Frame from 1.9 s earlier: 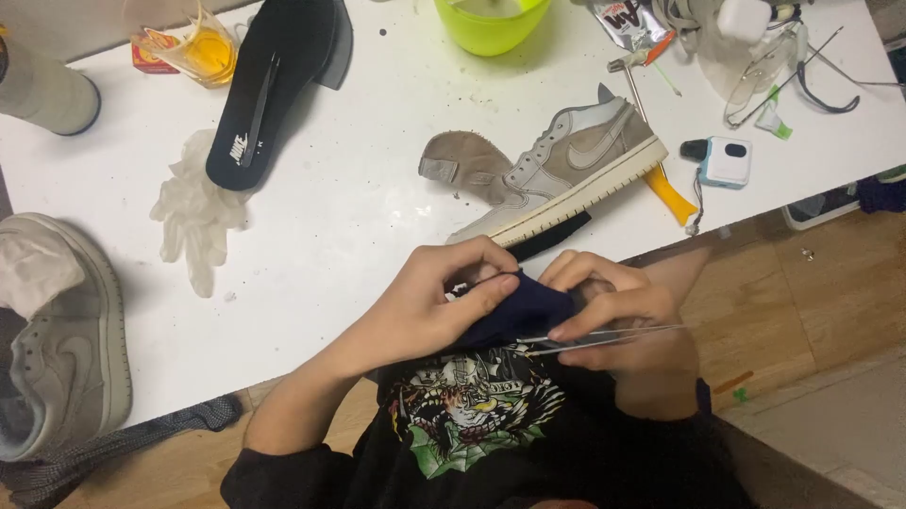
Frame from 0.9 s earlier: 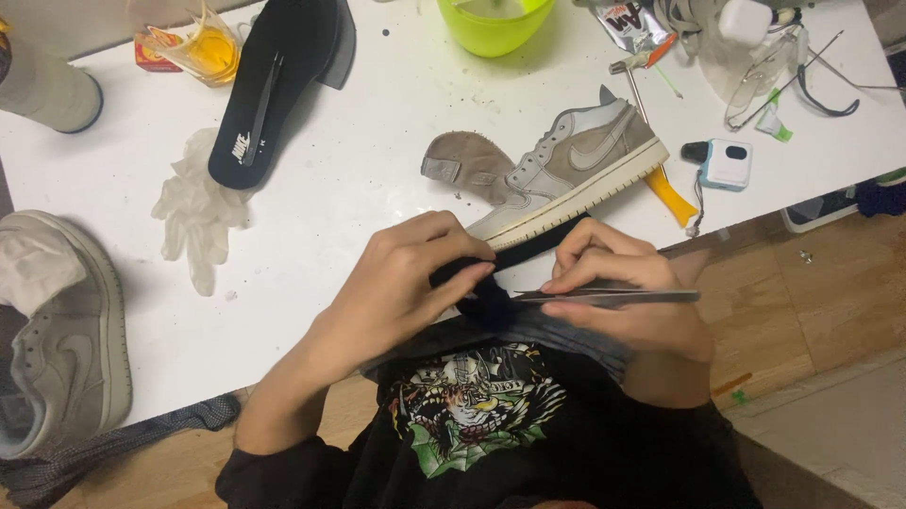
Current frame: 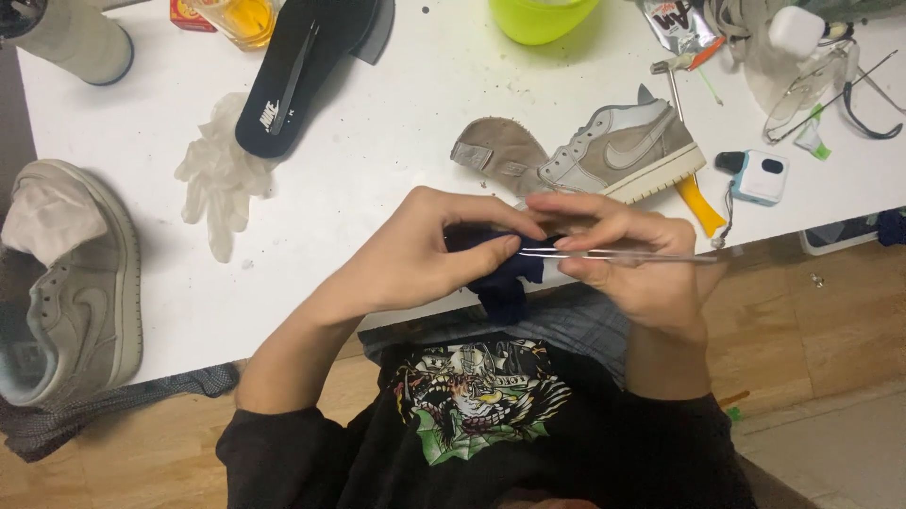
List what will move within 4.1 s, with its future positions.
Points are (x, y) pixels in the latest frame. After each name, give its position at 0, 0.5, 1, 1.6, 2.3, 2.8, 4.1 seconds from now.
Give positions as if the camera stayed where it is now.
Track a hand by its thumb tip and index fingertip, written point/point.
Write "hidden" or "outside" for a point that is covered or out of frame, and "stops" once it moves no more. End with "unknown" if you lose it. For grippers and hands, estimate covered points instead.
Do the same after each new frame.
grey and beige Nike sneaker: (609, 158) (609, 158) (609, 158) (609, 158) (609, 158) (588, 162) (570, 147)
navy blue cloth: (504, 276) (561, 271) (561, 283) (578, 284) (635, 261) (546, 269) (518, 262)
silver metal tweezers: (617, 256) (603, 310) (627, 366) (616, 368) (692, 302) (640, 279) (570, 237)
left hand: (515, 242)/(549, 228) (535, 268)/(542, 259) (542, 290)/(550, 285) (568, 312)/(573, 306) (605, 351)/(631, 314) (526, 189)/(540, 151) (522, 185)/(534, 144)
right hand: (559, 266)/(563, 251) (554, 272)/(565, 283) (578, 320)/(578, 325) (575, 306)/(583, 309) (660, 263)/(665, 279) (599, 227)/(609, 236) (543, 177)/(547, 192)

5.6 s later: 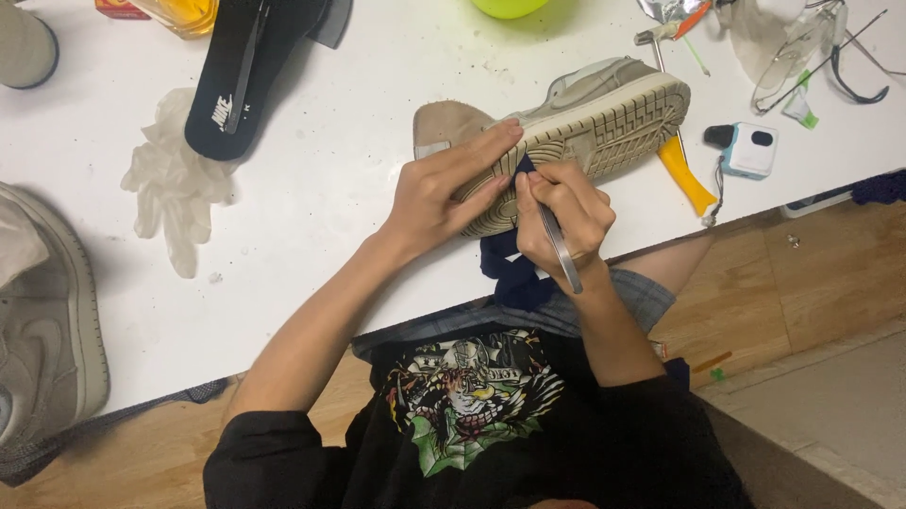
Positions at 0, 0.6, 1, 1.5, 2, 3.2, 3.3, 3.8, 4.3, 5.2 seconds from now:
navy blue cloth: (514, 266) (513, 266) (513, 266) (510, 269) (509, 270) (540, 266) (541, 267) (536, 257) (535, 253) (529, 247)
silver metal tweezers: (556, 240) (554, 245) (550, 252) (544, 260) (554, 258) (624, 204) (629, 206) (635, 201) (632, 181) (605, 197)
left hand: (512, 176)/(523, 135) (512, 177)/(523, 135) (509, 177)/(522, 136) (503, 173)/(511, 135) (501, 171)/(509, 133) (503, 167)/(515, 128) (505, 168)/(518, 125) (505, 162)/(512, 120) (507, 167)/(513, 125) (504, 173)/(512, 131)
right hand: (523, 169)/(525, 194) (522, 177)/(522, 204) (520, 186)/(522, 213) (513, 197)/(525, 220) (515, 203)/(526, 221) (584, 188)/(590, 197) (577, 189)/(590, 197) (569, 179)/(577, 187) (554, 171)/(557, 173) (540, 188)/(550, 197)

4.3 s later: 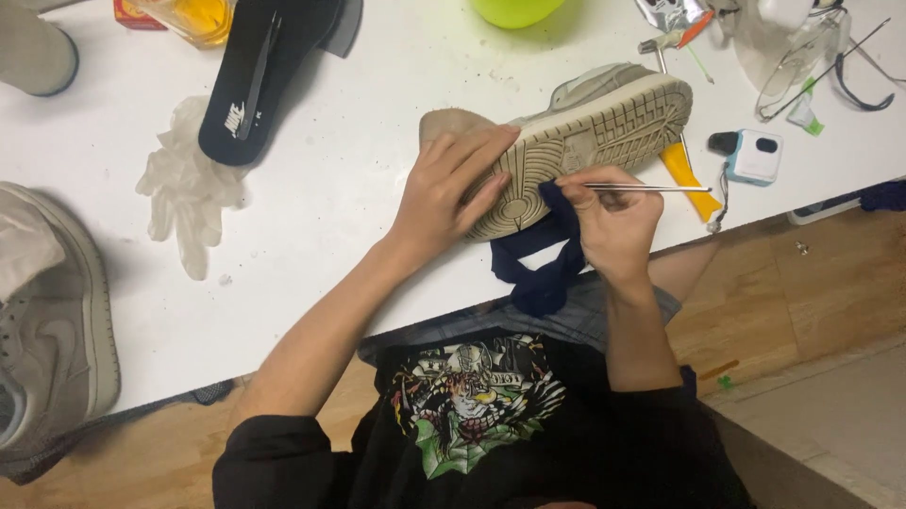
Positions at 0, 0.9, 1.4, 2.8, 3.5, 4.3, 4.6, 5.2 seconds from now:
grey and beige Nike sneaker: (573, 147) (571, 149) (569, 148) (552, 144) (554, 142) (563, 146) (558, 143) (565, 154)
navy blue cloth: (541, 259) (535, 252) (537, 249) (547, 235) (545, 237) (550, 235) (551, 225) (583, 202)
silver metal tweezers: (637, 188) (610, 203) (585, 188) (609, 121) (627, 168) (584, 138) (604, 116) (727, 80)
left hand: (513, 173)/(519, 133) (510, 180)/(518, 139) (509, 181)/(513, 136) (506, 181)/(514, 137) (513, 181)/(518, 141) (514, 188)/(529, 147) (513, 187)/(520, 150) (530, 200)/(538, 169)
right hand: (560, 178)/(563, 180) (546, 194)/(556, 204) (540, 186)/(539, 198) (537, 156)/(556, 161) (553, 187)/(564, 187) (530, 166)/(533, 168) (537, 144)/(548, 159) (626, 78)/(637, 97)

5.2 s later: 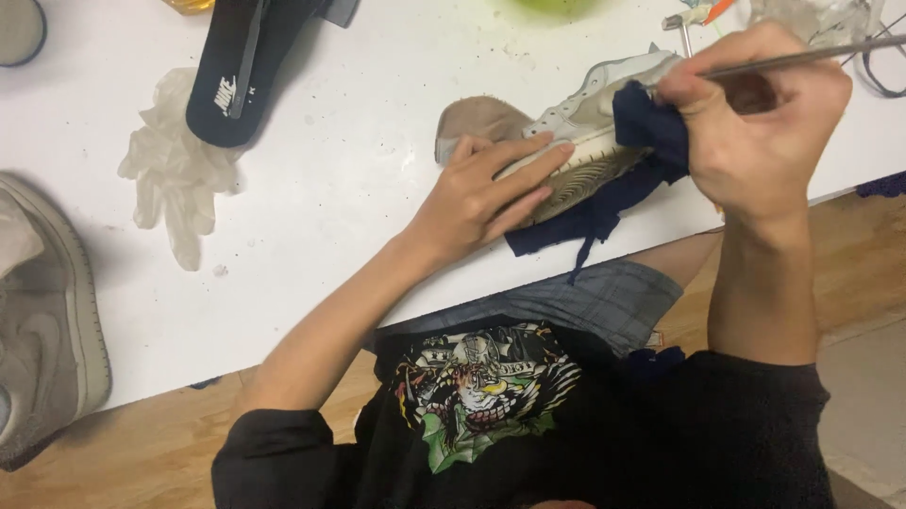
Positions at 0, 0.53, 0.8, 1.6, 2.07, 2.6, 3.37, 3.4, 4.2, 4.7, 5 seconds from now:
navy blue cloth: (609, 191) (562, 220) (562, 218) (576, 214) (576, 215) (575, 213) (588, 202) (588, 201) (577, 215) (590, 202) (587, 204)
silver metal tweezers: (779, 62) (621, 155) (590, 143) (615, 91) (617, 92) (647, 104) (711, 139) (706, 150) (593, 269) (694, 217) (693, 215)
left hand: (548, 187)/(561, 154) (523, 164)/(530, 113) (520, 161)/(534, 114) (529, 172)/(540, 128) (533, 179)/(541, 135) (535, 180)/(541, 135) (527, 166)/(527, 115) (527, 165)/(527, 115) (524, 164)/(524, 114) (517, 149)/(519, 101) (513, 136)/(524, 95)
right hand: (666, 58)/(674, 78) (558, 166)/(560, 178) (538, 156)/(544, 167) (563, 119)/(564, 141) (564, 118)/(565, 144) (577, 117)/(587, 140) (640, 130)/(636, 128) (638, 138)/(634, 134) (575, 249)/(583, 260) (659, 183)/(678, 189) (660, 181)/(678, 188)

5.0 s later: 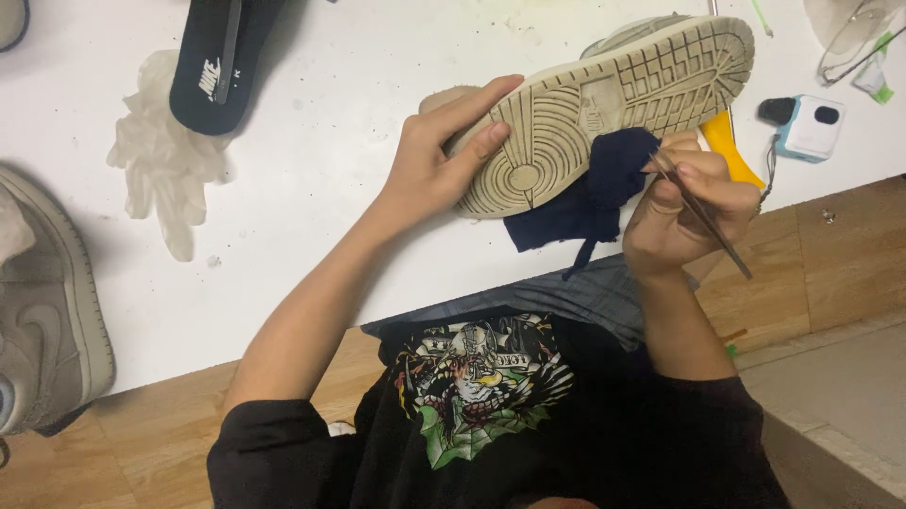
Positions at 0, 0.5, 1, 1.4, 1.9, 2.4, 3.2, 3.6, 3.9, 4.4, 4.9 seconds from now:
grey and beige Nike sneaker: (597, 115) (597, 110) (599, 110) (600, 122) (620, 152) stops
navy blue cloth: (586, 201) (591, 201) (597, 200) (599, 208) (599, 245) (585, 262) (539, 298) (563, 291) (553, 287) (559, 280) (575, 284)
silver metal tweezers: (702, 216) (741, 201) (757, 195) (757, 218) (696, 337) (699, 323) (744, 336) (651, 386) (677, 387) (654, 404) (658, 416)
left hand: (505, 127)/(518, 80) (493, 113)/(513, 72) (492, 110)/(514, 70) (506, 129)/(519, 83) (552, 304)/(572, 291) (574, 286)/(579, 259) (491, 308)/(500, 282) (563, 322)/(570, 313) (551, 344)/(574, 342) (553, 327)/(564, 316) (589, 343)/(602, 321)
right hand: (666, 178)/(688, 186) (707, 174)/(721, 183) (725, 168)/(727, 165) (736, 195)/(737, 200) (660, 299)/(648, 296) (655, 290)/(662, 284) (675, 316)/(685, 312) (551, 352)/(568, 348) (585, 384)/(586, 370) (569, 328)/(583, 339) (598, 348)/(608, 354)

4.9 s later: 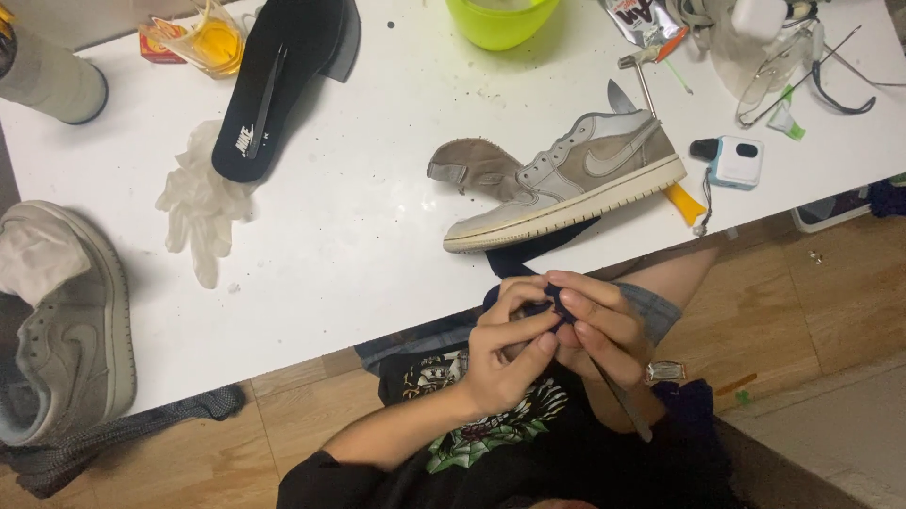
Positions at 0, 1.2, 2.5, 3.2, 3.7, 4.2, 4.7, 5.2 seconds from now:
grey and beige Nike sneaker: (573, 180) (573, 180) (553, 159) stops
navy blue cloth: (538, 280) (558, 275) (514, 261) (512, 254) (520, 245) (532, 224) stops
silver metal tweezers: (614, 387) (684, 274) (539, 181) (532, 150) (547, 116) (615, 87) (599, 104) (594, 106)
left hand: (555, 332)/(563, 311) (517, 262)/(512, 188) (476, 172)/(478, 125) (476, 177)/(482, 136) (474, 179)/(482, 136) (477, 181)/(485, 137) (480, 181)/(485, 138) (487, 194)/(490, 144)
right hand: (561, 334)/(567, 336) (612, 247)/(619, 236) (502, 183)/(505, 195) (497, 156)/(505, 169) (494, 123)/(509, 141) (540, 83)/(552, 99) (532, 105)/(538, 118) (523, 114)/(531, 126)

